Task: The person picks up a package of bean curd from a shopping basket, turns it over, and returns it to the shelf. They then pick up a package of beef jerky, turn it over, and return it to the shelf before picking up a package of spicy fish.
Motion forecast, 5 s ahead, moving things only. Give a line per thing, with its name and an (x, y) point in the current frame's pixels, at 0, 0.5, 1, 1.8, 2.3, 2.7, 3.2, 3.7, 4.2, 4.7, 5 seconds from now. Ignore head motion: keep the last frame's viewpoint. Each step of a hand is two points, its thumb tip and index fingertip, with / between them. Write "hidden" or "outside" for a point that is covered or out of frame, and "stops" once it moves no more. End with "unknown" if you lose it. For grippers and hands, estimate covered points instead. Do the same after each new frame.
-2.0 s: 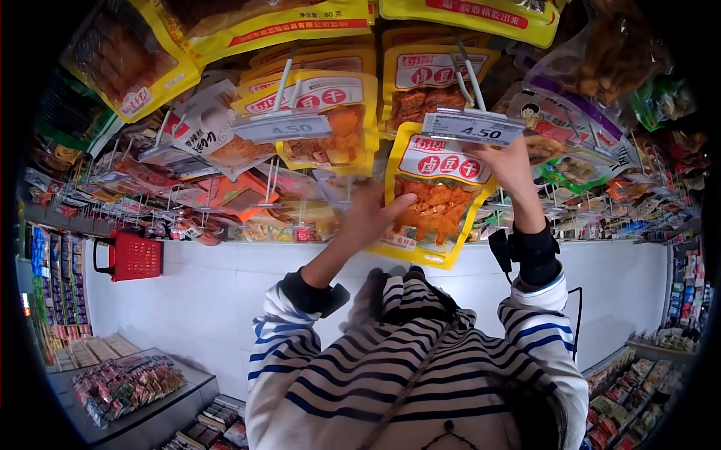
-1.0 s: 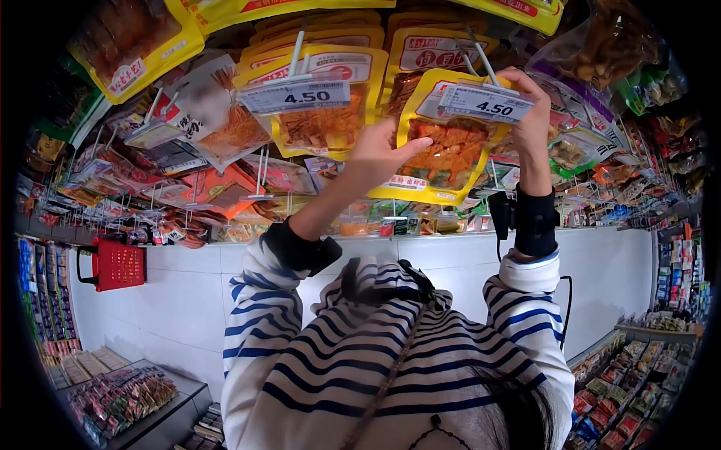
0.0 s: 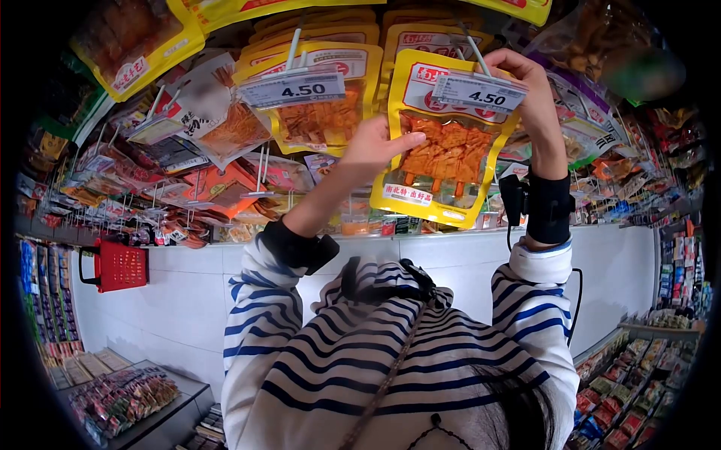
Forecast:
yellow bean curd packet: (446, 139) (444, 141) (437, 116) (436, 101) stops
left hand: (421, 137)/(416, 132) (418, 133)/(418, 130) (406, 120)/(399, 121) (396, 126)/(390, 121) (382, 165)/(374, 140) (381, 190)/(376, 165) (369, 208)/(359, 186) (410, 284)/(395, 267) (368, 332)/(346, 321) (254, 401)/(241, 391) (227, 420)/(216, 410)
right hand: (486, 69)/(481, 67) (479, 62)/(473, 62) (479, 89)/(475, 79) (461, 113)/(460, 111) (487, 161)/(483, 147) (480, 186)/(473, 173) (514, 219)/(502, 204) (502, 269)/(491, 261) (453, 290)/(440, 290) (325, 360)/(319, 361) (272, 382)/(268, 383)

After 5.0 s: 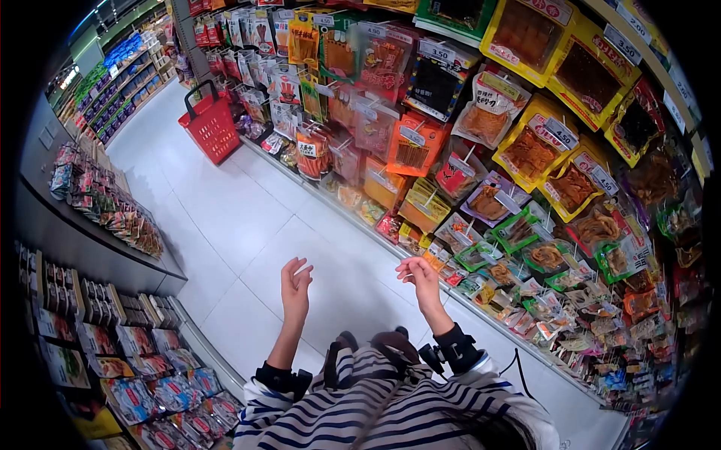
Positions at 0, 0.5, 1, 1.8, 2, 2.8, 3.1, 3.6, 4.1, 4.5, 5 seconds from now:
left hand: (306, 272)/(297, 258) (322, 246)/(320, 235) (382, 177)/(381, 169) (467, 104)/(464, 92) (476, 105)/(474, 94) (472, 101)/(474, 98) (473, 103)/(475, 100) (399, 103)/(400, 103) (410, 127)/(412, 123) (411, 131)/(415, 130) (404, 130)/(414, 130)
right hand: (413, 262)/(404, 262) (406, 236)/(398, 234) (456, 168)/(449, 165) (510, 120)/(518, 119) (509, 119)/(513, 119) (504, 123)/(504, 122) (507, 126)/(507, 125) (492, 168)/(492, 164) (450, 182)/(447, 179) (457, 188)/(453, 185) (459, 185)/(455, 184)

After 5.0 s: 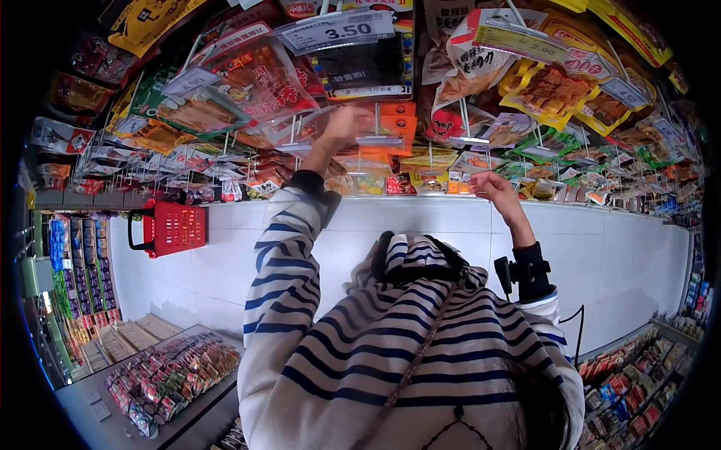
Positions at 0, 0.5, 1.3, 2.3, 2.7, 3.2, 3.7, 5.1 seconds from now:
left hand: (356, 127)/(368, 117) (358, 119)/(361, 112) (343, 127)/(347, 111) (362, 110)/(362, 105) (363, 98)/(358, 93) (358, 114)/(349, 108) (346, 158)/(335, 146) (256, 352)/(247, 348)
right hand: (481, 181)/(474, 178) (499, 140)/(492, 136) (475, 105)/(473, 103) (507, 144)/(506, 129) (516, 174)/(513, 163) (514, 182)/(511, 175) (501, 192)/(498, 187) (287, 292)/(284, 291)

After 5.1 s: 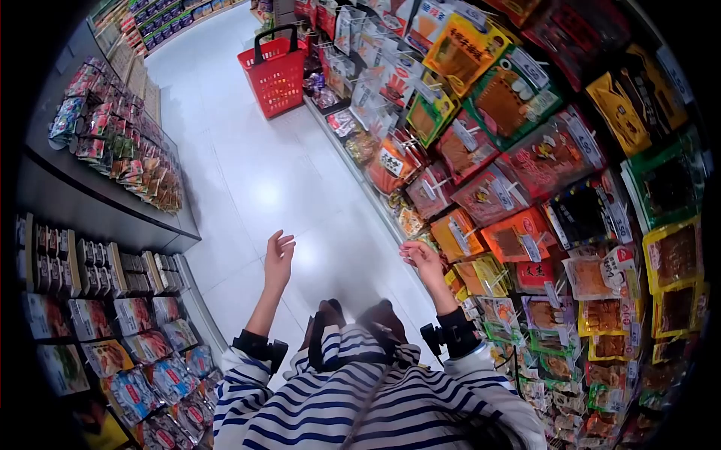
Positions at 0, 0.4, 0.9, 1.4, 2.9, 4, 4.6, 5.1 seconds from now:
left hand: (290, 246)/(282, 232) (247, 212)/(241, 203) (207, 127)/(203, 124) (175, 91)/(174, 90) (243, 16)/(246, 16) (249, 13)/(253, 13) (249, 22)/(252, 22) (252, 40)/(254, 41)
right hand: (411, 250)/(405, 245) (344, 189)/(339, 187) (290, 101)/(285, 102) (239, 59)/(237, 62) (264, 10)/(264, 12) (243, 24)/(244, 24) (250, 28)/(250, 29) (252, 38)/(252, 39)

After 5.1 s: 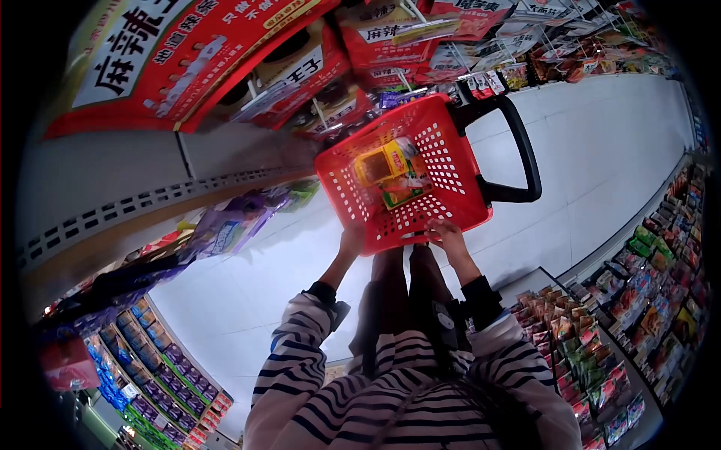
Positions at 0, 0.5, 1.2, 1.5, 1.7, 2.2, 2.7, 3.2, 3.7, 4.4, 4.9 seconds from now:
large yellow beef jerky packet: (381, 164) (381, 164) (381, 164) (380, 165) (380, 163) (377, 173) (387, 193) (439, 204) (421, 242) (431, 271) (440, 249)
left hand: (364, 229)/(362, 222) (377, 202)/(379, 202) (364, 184)/(369, 186) (371, 183)/(371, 182) (375, 183)/(372, 180) (374, 179)/(370, 181) (382, 207)/(382, 203) (413, 343)/(415, 331) (330, 357)/(327, 323) (354, 405)/(355, 375) (357, 393)/(359, 369)
right hand: (436, 222)/(430, 223) (446, 192)/(443, 191) (424, 157)/(420, 158) (424, 159)/(418, 159) (423, 159)/(417, 158) (422, 169)/(416, 169) (448, 227)/(439, 227) (485, 290)/(457, 271) (513, 383)/(509, 351) (511, 394)/(506, 364) (488, 378)/(502, 348)

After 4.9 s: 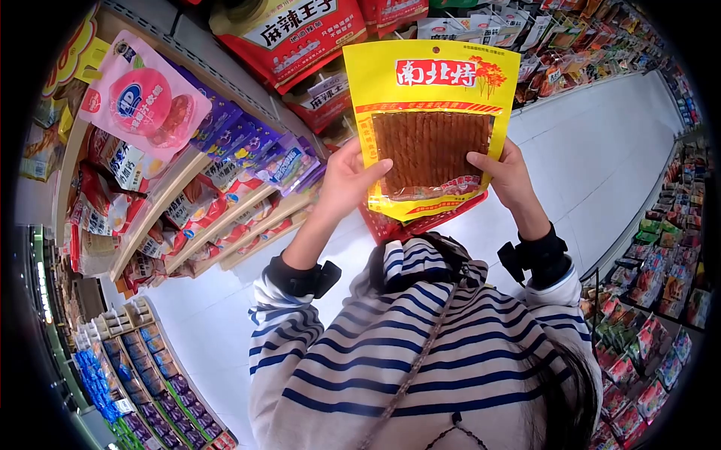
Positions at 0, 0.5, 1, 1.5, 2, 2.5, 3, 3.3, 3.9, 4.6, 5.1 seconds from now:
large yellow beef jerky packet: (429, 133) (414, 115) (465, 101) (477, 128) (468, 132) (476, 141) (547, 152) (597, 165) (643, 172) (654, 112) (662, 110)
left hand: (389, 163)/(389, 138) (391, 149)/(386, 126) (454, 186)/(461, 157) (414, 165)/(408, 132) (405, 174)/(407, 155) (418, 168)/(423, 153) (504, 164)/(508, 153) (576, 176)/(576, 161) (640, 171)/(637, 159) (654, 107)/(651, 104) (665, 107)/(662, 107)
right hand: (471, 153)/(469, 134) (469, 137)/(484, 105) (493, 131)/(487, 116) (514, 150)/(506, 133) (506, 155)/(496, 135) (506, 159)/(498, 145) (570, 172)/(562, 158) (615, 184)/(607, 172) (654, 191)/(648, 180) (663, 136)/(660, 132) (670, 131)/(666, 126)

